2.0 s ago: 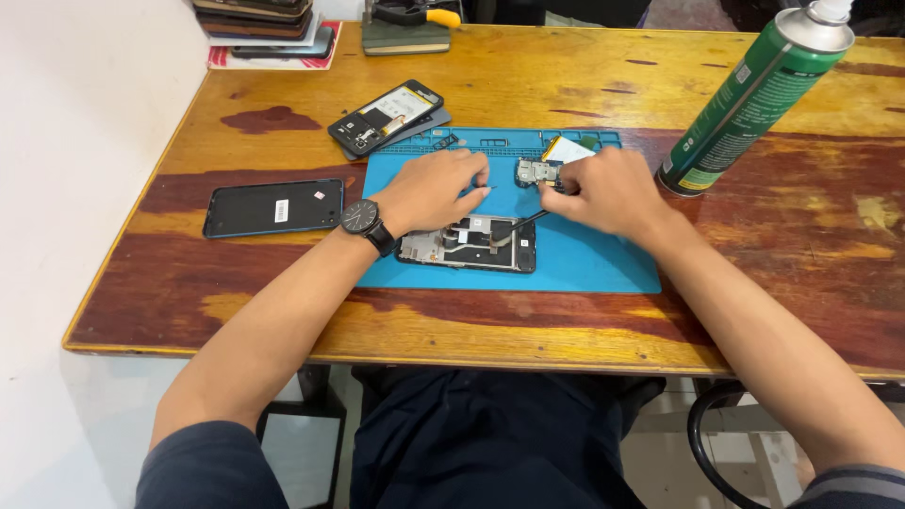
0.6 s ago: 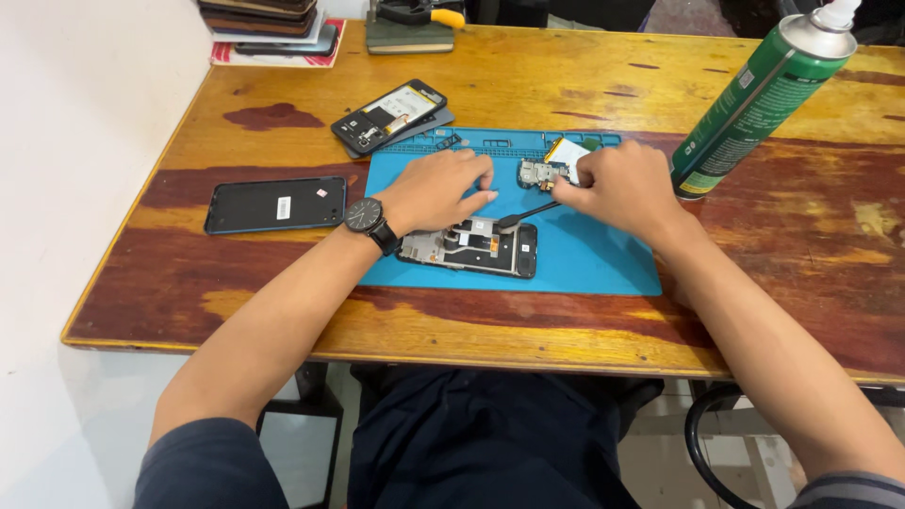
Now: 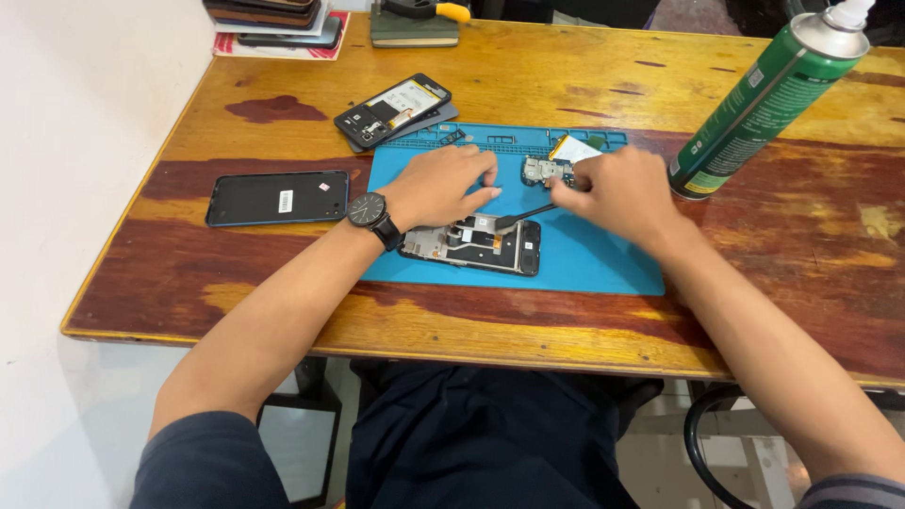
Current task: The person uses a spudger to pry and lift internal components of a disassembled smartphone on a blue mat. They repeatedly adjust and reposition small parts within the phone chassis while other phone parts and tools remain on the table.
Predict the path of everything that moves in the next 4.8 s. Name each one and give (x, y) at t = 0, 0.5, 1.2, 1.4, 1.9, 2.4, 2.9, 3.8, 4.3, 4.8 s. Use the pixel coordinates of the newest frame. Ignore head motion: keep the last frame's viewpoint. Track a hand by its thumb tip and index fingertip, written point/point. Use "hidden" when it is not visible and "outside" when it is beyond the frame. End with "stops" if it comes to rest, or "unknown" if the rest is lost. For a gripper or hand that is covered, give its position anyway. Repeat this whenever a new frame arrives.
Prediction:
black cleaning brush: (547, 208) (538, 213) (547, 228) (548, 226) (536, 221) (545, 215) (551, 208) (538, 234) (537, 235) (556, 188)
right hand: (553, 187)/(583, 192) (545, 190)/(575, 198) (551, 212)/(582, 212) (552, 207)/(584, 208) (537, 196)/(566, 200) (548, 191)/(568, 194) (559, 186)/(574, 191) (548, 213)/(569, 213) (546, 210)/(565, 213) (565, 168)/(587, 174)

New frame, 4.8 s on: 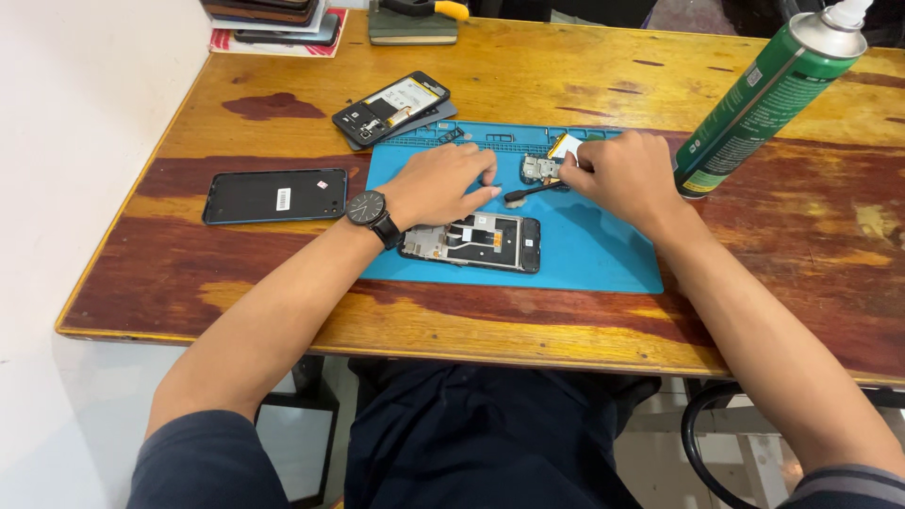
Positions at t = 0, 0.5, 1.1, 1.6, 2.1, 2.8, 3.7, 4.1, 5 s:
black cleaning brush: (556, 184) (524, 208) (523, 218) (533, 225) (529, 231) (555, 223) (544, 221) (512, 234) (500, 227)
right hand: (564, 164)/(587, 170) (536, 182)/(556, 193) (536, 195)/(553, 198) (538, 211)/(562, 214) (531, 211)/(562, 217) (559, 200)/(585, 204) (548, 197)/(567, 201) (508, 212)/(533, 220) (508, 202)/(535, 214)

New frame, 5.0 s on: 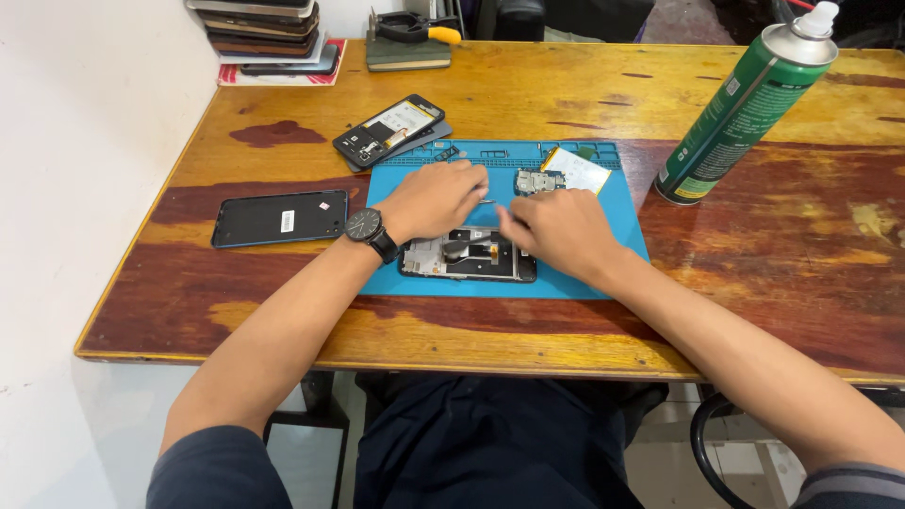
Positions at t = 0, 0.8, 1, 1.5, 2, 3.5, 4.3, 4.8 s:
black cleaning brush: (492, 239) (492, 235) (527, 212) (520, 215) (501, 225) (588, 183) stops
tiny silver strip part: (486, 201) (486, 201) (486, 201) (486, 201) (486, 201) (517, 219) (503, 226) (496, 230)
left hand: (484, 193)/(476, 190) (484, 191)/(476, 189) (484, 192)/(476, 190) (484, 190)/(476, 188) (483, 189)/(477, 187) (497, 224)/(488, 214) (492, 230)/(487, 208) (491, 230)/(486, 210)
right hand: (500, 214)/(528, 225) (504, 213)/(526, 223) (531, 188)/(551, 198) (525, 190)/(548, 202) (506, 199)/(532, 216) (519, 215)/(523, 211) (520, 235)/(511, 228) (509, 238)/(505, 231)

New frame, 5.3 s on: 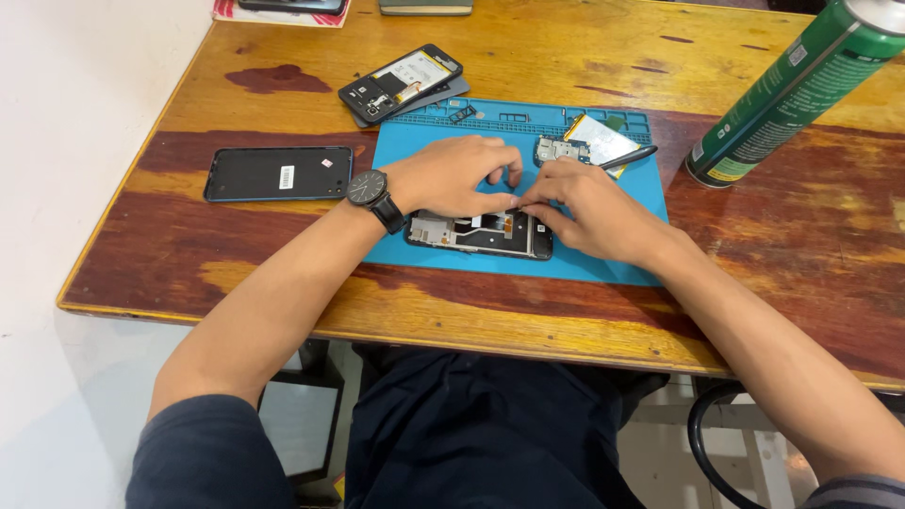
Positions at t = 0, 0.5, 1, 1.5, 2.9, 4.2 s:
right hand: (529, 215)/(525, 209) (534, 225)/(524, 218) (543, 234)/(525, 219) (536, 225)/(521, 212) (536, 210)/(518, 204) (535, 210)/(513, 200)

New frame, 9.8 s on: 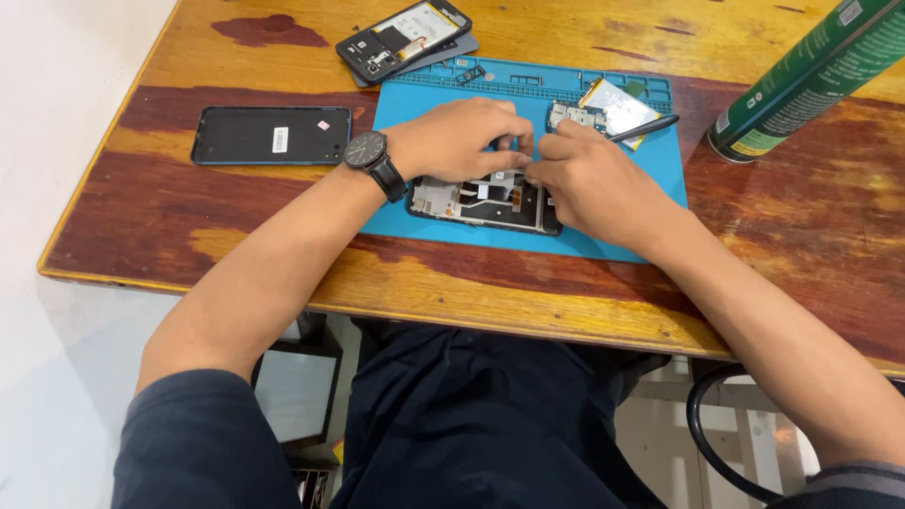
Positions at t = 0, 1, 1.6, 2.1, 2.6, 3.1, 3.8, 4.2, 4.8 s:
right hand: (550, 188)/(529, 181) (551, 185)/(525, 172) (553, 194)/(531, 178) (553, 191)/(533, 179) (553, 180)/(539, 160) (540, 181)/(533, 174) (537, 179)/(532, 173) stops

